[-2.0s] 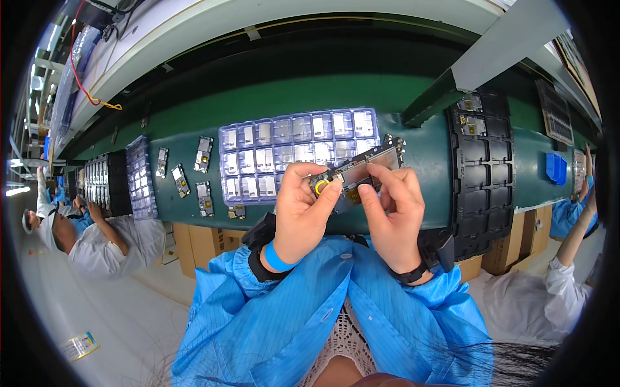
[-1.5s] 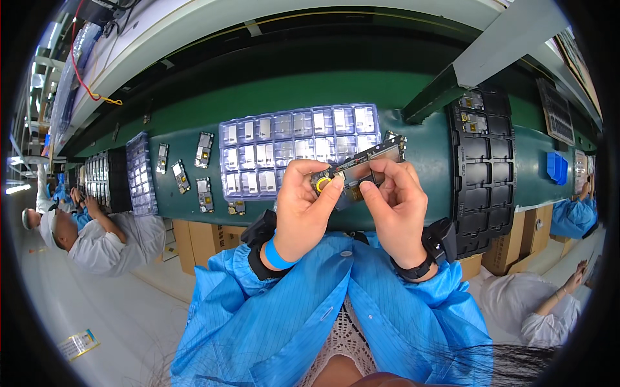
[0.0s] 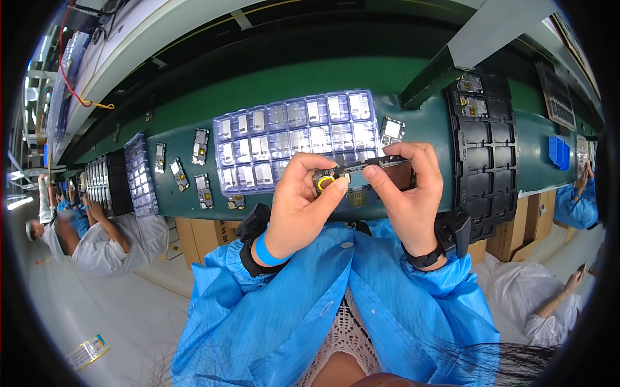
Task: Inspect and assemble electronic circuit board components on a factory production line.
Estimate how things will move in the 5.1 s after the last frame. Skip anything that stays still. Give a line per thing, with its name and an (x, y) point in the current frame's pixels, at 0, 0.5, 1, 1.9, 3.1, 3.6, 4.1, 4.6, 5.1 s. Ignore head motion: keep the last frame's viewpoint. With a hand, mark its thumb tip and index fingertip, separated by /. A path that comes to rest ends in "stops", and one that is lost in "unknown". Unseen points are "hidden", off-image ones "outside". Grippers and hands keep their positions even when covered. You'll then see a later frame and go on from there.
circuit board with yellow ring: (362, 180) (365, 174) (402, 160) (471, 136) (478, 133) stops
circuit board with yellow ring: (391, 133) (391, 133) (391, 133) (391, 133) (392, 152) (426, 177) (434, 172) (373, 181) (239, 155)
left hand: (343, 187)/(333, 167) (347, 176)/(337, 159) (380, 165)/(369, 147) (322, 153)/(317, 144) (303, 153)/(300, 144) (327, 151)/(329, 138) (327, 154)/(327, 146) (338, 181)/(342, 158) (229, 168)/(226, 147)
right hand: (372, 173)/(389, 155) (371, 174)/(387, 155) (416, 158)/(426, 142) (483, 138)/(488, 134) (389, 131)/(390, 131) (417, 162)/(431, 160) (427, 160)/(439, 156) (375, 161)/(382, 151) (376, 134)/(378, 131)

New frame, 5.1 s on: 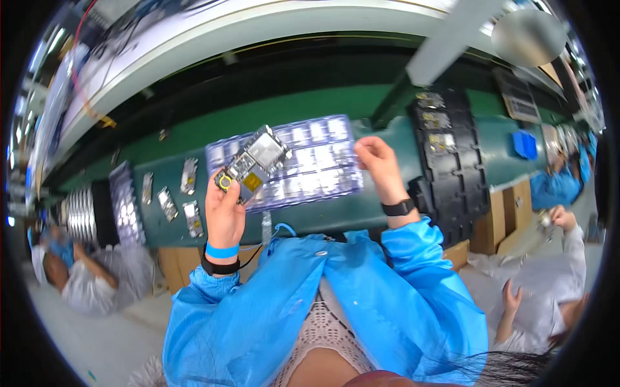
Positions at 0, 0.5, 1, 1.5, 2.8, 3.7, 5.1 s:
circuit board with yellow ring: (253, 165) (175, 187) (194, 192) (283, 164) (308, 156) (323, 163) (445, 168)
small metal shield cover: hidden hidden hidden (326, 158) (316, 174) (322, 178) (439, 168)
left hand: (235, 185)/(230, 167) (176, 215)/(172, 204) (199, 215)/(195, 204) (284, 194)/(280, 172) (305, 182)/(303, 174) (311, 185)/(307, 176) (291, 174)/(287, 167)
right hand: (357, 150)/(358, 148) (274, 178)/(272, 170) (259, 179)/(256, 171) (340, 160)/(339, 155) (325, 171)/(328, 164) (335, 170)/(346, 146) (454, 168)/(457, 164)

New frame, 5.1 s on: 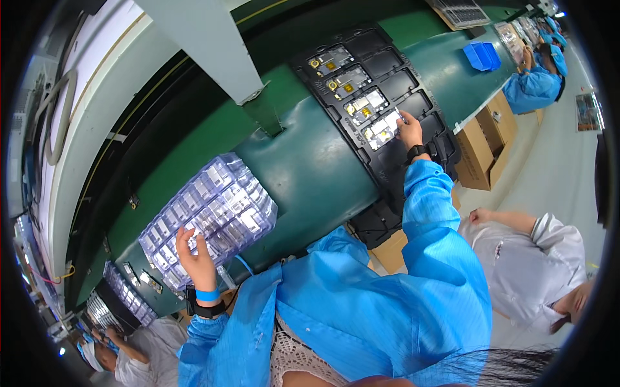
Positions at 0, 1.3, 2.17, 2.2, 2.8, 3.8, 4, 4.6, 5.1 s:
circuit board with yellow ring: (132, 197) (132, 197) (132, 197) (132, 197) (132, 197) (132, 197) (132, 197) (205, 151) (216, 214)
left hand: (199, 240)/(193, 234) (184, 276)/(172, 279) (175, 272)/(165, 274) (175, 272)/(164, 274) (173, 273)/(164, 275) (203, 266)/(176, 266) (205, 263)/(176, 263) (202, 266)/(173, 268) (149, 284)/(134, 271)
right hand: (398, 122)/(401, 114) (390, 124)/(399, 118) (398, 120)/(403, 120) (400, 120)/(402, 121) (391, 131)/(395, 121) (144, 194)/(146, 185) (151, 164)/(151, 150) (162, 157)/(159, 145) (145, 238)/(150, 238)

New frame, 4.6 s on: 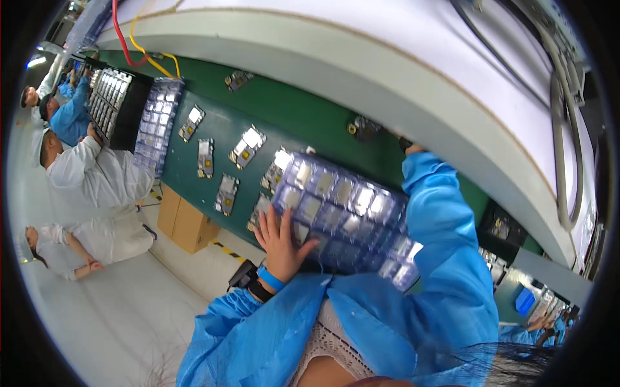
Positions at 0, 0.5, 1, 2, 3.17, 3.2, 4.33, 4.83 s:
circuit board with yellow ring: (366, 126) (335, 206) (228, 173) (362, 251) (377, 265) stops
left hand: (315, 244)/(287, 213) (302, 251)/(286, 206) (194, 261)/(172, 217) (345, 310)/(352, 270) (365, 316)/(382, 284) (365, 316)/(382, 284) (369, 320)/(387, 289) (370, 320)/(389, 289)
right hand: (376, 112)/(385, 101) (385, 233)/(379, 231) (304, 235)/(308, 224) (399, 304)/(407, 294) (402, 299)/(405, 294) stops

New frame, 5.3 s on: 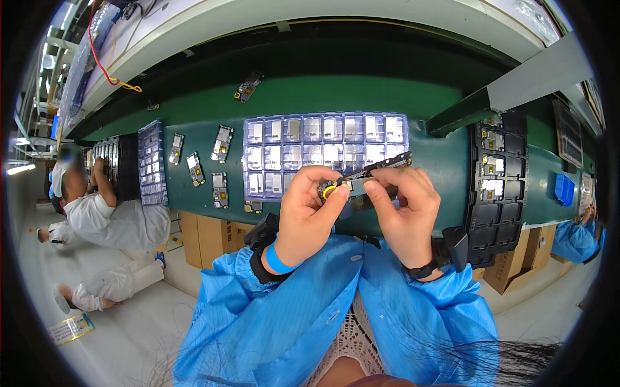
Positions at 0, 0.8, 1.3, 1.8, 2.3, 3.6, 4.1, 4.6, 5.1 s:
circuit board with yellow ring: (364, 181) (368, 192) (367, 196) (369, 195) (373, 189) (386, 188) (386, 189) (385, 189) (387, 205)
small metal shield cover: (361, 187) (369, 184) (371, 186) (372, 186) (371, 189) (374, 184) (374, 182) (374, 183) (376, 198)
left hand: (344, 194)/(336, 177) (351, 204)/(347, 169) (353, 209)/(353, 172) (357, 208)/(356, 171) (355, 198)/(352, 177) (352, 194)/(344, 177) (353, 192)/(345, 175) (353, 193)/(345, 176) (361, 203)/(356, 186)
right hand: (374, 186)/(380, 180) (385, 182)/(386, 177) (386, 182)/(386, 179) (388, 181)/(387, 179) (386, 186)/(392, 183) (391, 197)/(397, 187) (395, 198)/(400, 180) (391, 198)/(397, 182) (389, 196)/(407, 174)

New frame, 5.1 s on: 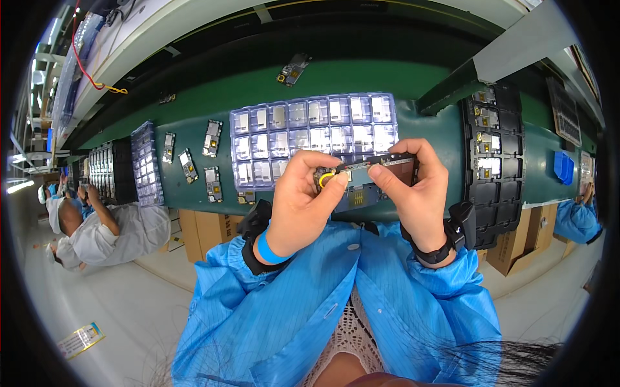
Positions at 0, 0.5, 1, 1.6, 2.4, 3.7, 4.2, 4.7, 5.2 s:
circuit board with yellow ring: (365, 180) (384, 180) (417, 188) (443, 188) (463, 189) (486, 193) stops
circuit board with yellow ring: (294, 69) (294, 69) (294, 69) (294, 69) (294, 69) (294, 69) (346, 84) (311, 128) (199, 167)
small metal shield cover: (359, 176) (383, 172) (421, 179) (447, 180) (466, 183) hidden hidden hidden hidden
left hand: (344, 182)/(337, 165) (370, 181)/(364, 158) (410, 181)/(407, 164) (437, 173)/(437, 162) (456, 187)/(450, 162) (332, 175)/(320, 153) (338, 187)/(322, 162) (282, 146)/(258, 126) (175, 203)/(168, 187)
right hand: (373, 173)/(391, 150) (397, 177)/(410, 164) (435, 184)/(441, 175) (465, 183)/(466, 177) (482, 191)/(482, 181) (380, 83)/(384, 74) (352, 68)/(357, 56) (324, 100)/(324, 103) (276, 157)/(274, 147)

